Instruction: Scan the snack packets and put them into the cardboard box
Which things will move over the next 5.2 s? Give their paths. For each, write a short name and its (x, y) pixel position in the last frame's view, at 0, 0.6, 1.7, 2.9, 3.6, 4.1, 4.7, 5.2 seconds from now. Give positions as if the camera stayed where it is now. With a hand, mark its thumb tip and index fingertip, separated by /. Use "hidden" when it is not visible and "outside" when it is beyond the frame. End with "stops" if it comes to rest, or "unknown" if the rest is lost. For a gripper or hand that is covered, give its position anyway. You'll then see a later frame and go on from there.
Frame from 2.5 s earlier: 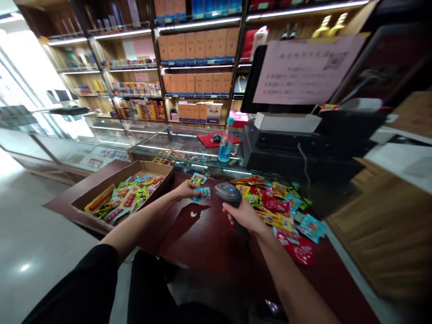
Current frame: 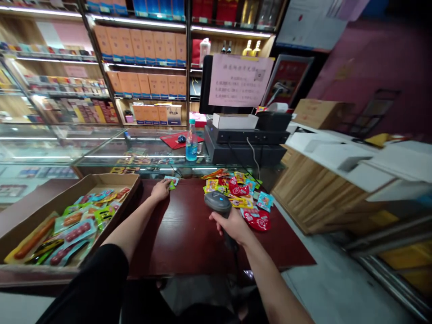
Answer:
gray barcode scanner: (218, 204) (223, 221) (219, 228) (226, 227) (224, 229) (222, 229) (221, 228) (211, 227)
green snack packet: (171, 184) (191, 211) (195, 203) hidden hidden hidden hidden hidden
blue mini sausage packet: (173, 180) (173, 180) (173, 180) (173, 180) (192, 206) (196, 209) (190, 206) hidden
left hand: (170, 187)/(173, 182) (191, 213)/(183, 207) (191, 205)/(185, 202) (189, 204)/(187, 196) (194, 207)/(192, 207) (198, 211)/(191, 209) (191, 208)/(184, 206) (117, 201)/(111, 197)
right hand: (211, 214)/(213, 217) (215, 231)/(218, 236) (211, 241)/(213, 243) (218, 237)/(223, 242) (217, 240)/(220, 242) (215, 240)/(217, 243) (214, 240)/(218, 244) (204, 240)/(209, 245)

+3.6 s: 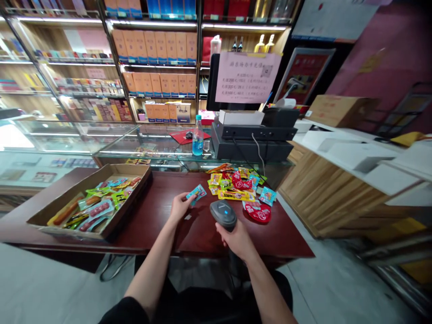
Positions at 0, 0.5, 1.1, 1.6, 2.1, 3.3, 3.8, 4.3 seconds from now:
gray barcode scanner: (223, 215) (221, 214) (220, 214) (211, 213) (227, 216) (229, 214) (227, 210) (226, 209)
open cardboard box: (95, 201) (95, 201) (95, 201) (95, 201) (110, 201) (132, 196) stops
long yellow snack packet: (237, 195) (237, 195) (237, 195) (237, 195) (237, 195) (199, 191) (194, 190) (195, 191)
left hand: (197, 195)/(196, 196) (200, 198)/(194, 197) (194, 195)/(188, 194) (131, 185)/(126, 182) (150, 191)/(153, 187) (190, 195)/(186, 192) (186, 191)/(181, 189) (187, 193)/(181, 189)
right hand: (216, 223)/(219, 227) (214, 223)/(216, 226) (213, 223)/(217, 228) (204, 222)/(209, 228) (219, 226)/(223, 231) (221, 223)/(224, 227) (218, 219)/(222, 223) (218, 219)/(223, 223)

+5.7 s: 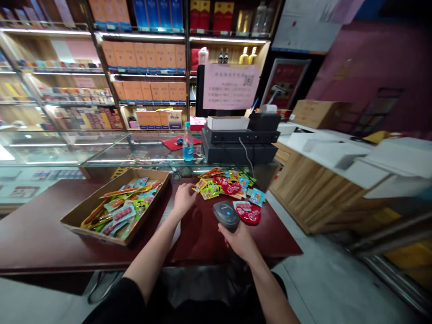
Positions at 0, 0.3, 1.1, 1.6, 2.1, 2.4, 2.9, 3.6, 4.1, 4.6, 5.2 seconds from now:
gray barcode scanner: (226, 216) (239, 218) (234, 217) (216, 216) (213, 215) (206, 213) (211, 214) (234, 219) (221, 217) (204, 214) (201, 215)
red curved snack packet: (231, 186) (231, 186) (212, 191) (194, 195) (184, 192) (133, 177) (124, 196) stops
green snack packet: (211, 191) (211, 191) (211, 191) (211, 191) (211, 191) (211, 191) (211, 191) (207, 194) (205, 196) (182, 194) (180, 194)
left hand: (195, 192)/(195, 188) (221, 191)/(223, 187) (210, 194)/(206, 191) (189, 195)/(185, 192) (178, 191)/(174, 190) (126, 180)/(121, 179) (169, 186)/(166, 184) (222, 195)/(222, 190) (209, 197)/(203, 191) (180, 194)/(177, 195) (180, 193)/(177, 195)
right hand: (219, 224)/(221, 225) (232, 226)/(233, 226) (226, 225)/(229, 230) (209, 225)/(212, 230) (205, 225)/(209, 230) (198, 223)/(202, 227) (203, 223)/(207, 227) (227, 227)/(229, 228) (214, 227)/(216, 228) (197, 225)/(201, 229) (194, 225)/(199, 230)

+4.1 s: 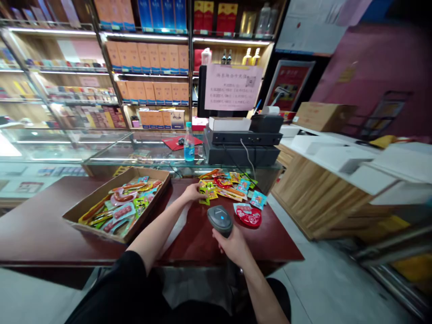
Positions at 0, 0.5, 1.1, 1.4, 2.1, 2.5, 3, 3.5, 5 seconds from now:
gray barcode scanner: (220, 220) (203, 216) (199, 217) (194, 215) (209, 218) (232, 222) (231, 222) (208, 221) (199, 219)
green snack packet: (205, 197) (181, 194) (180, 195) (163, 182) (140, 202) hidden hidden hidden hidden
small yellow snack packet: (211, 193) (211, 193) (211, 193) (211, 193) (211, 193) (211, 193) (204, 199) (182, 199) hidden
left hand: (208, 198)/(203, 193) (180, 195)/(177, 196) (179, 194)/(176, 195) (160, 181)/(158, 182) (187, 191)/(187, 188) (206, 195)/(210, 193) (204, 204)/(201, 195) (185, 200)/(178, 200) (132, 174)/(128, 172)
right hand: (213, 230)/(215, 230) (195, 226)/(200, 231) (192, 227)/(197, 231) (187, 225)/(192, 230) (202, 228)/(206, 231) (224, 229)/(226, 232) (223, 230)/(225, 233) (202, 231)/(205, 233) (191, 229)/(196, 231)

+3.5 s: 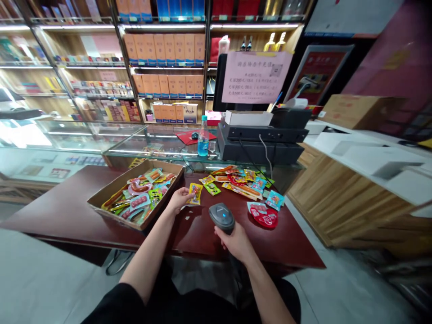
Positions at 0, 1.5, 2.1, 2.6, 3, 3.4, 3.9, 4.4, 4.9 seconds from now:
gray barcode scanner: (222, 218) (212, 214) (233, 220) (243, 223) (240, 225) (231, 223) (221, 220) (217, 218) (207, 215)
green snack packet: (212, 188) (212, 188) (212, 188) (216, 193) (212, 198) (209, 201) (202, 196) (197, 192) (151, 196)
left hand: (199, 195)/(191, 194) (149, 166)/(145, 164) (209, 190)/(208, 188) (215, 198)/(219, 193) (211, 205)/(210, 194) (208, 204)/(205, 196) (202, 200)/(198, 194) (196, 195)/(191, 190) (158, 174)/(154, 171)
right hand: (215, 227)/(218, 229) (205, 224)/(209, 227) (225, 228)/(228, 231) (236, 231)/(238, 233) (233, 232)/(234, 233) (225, 231)/(227, 233) (213, 230)/(216, 231) (209, 227)/(213, 229) (200, 226)/(205, 228)

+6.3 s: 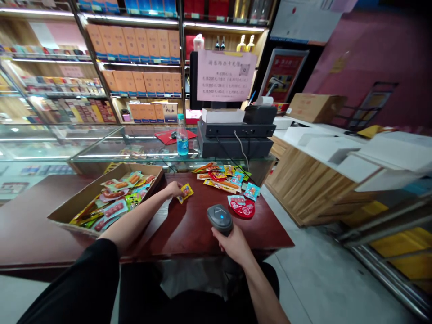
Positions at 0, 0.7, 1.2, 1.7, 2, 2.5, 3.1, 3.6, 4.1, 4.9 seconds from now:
gray barcode scanner: (219, 219) (206, 222) (206, 220) (190, 216) (193, 217) (230, 223) (242, 228) (217, 217) (209, 216) (186, 213)
red curved snack packet: (244, 209) (244, 209) (244, 209) (244, 209) (244, 209) (244, 209) (240, 206) (198, 194) (189, 196) (125, 183)
left hand: (188, 196)/(184, 191) (196, 198)/(193, 195) (191, 198)/(188, 194) (118, 177)/(115, 177) (134, 182)/(129, 181) (227, 209)/(220, 207) (236, 204)/(229, 201) (195, 194)/(189, 192) (184, 196)/(181, 194) (123, 170)/(121, 171)
right hand: (212, 228)/(216, 230) (199, 233)/(203, 233) (199, 231)/(203, 232) (184, 228)/(190, 229) (187, 228)/(192, 229) (221, 232)/(224, 234) (235, 234)/(234, 229) (209, 227)/(213, 230) (200, 225)/(205, 230) (179, 225)/(185, 228)

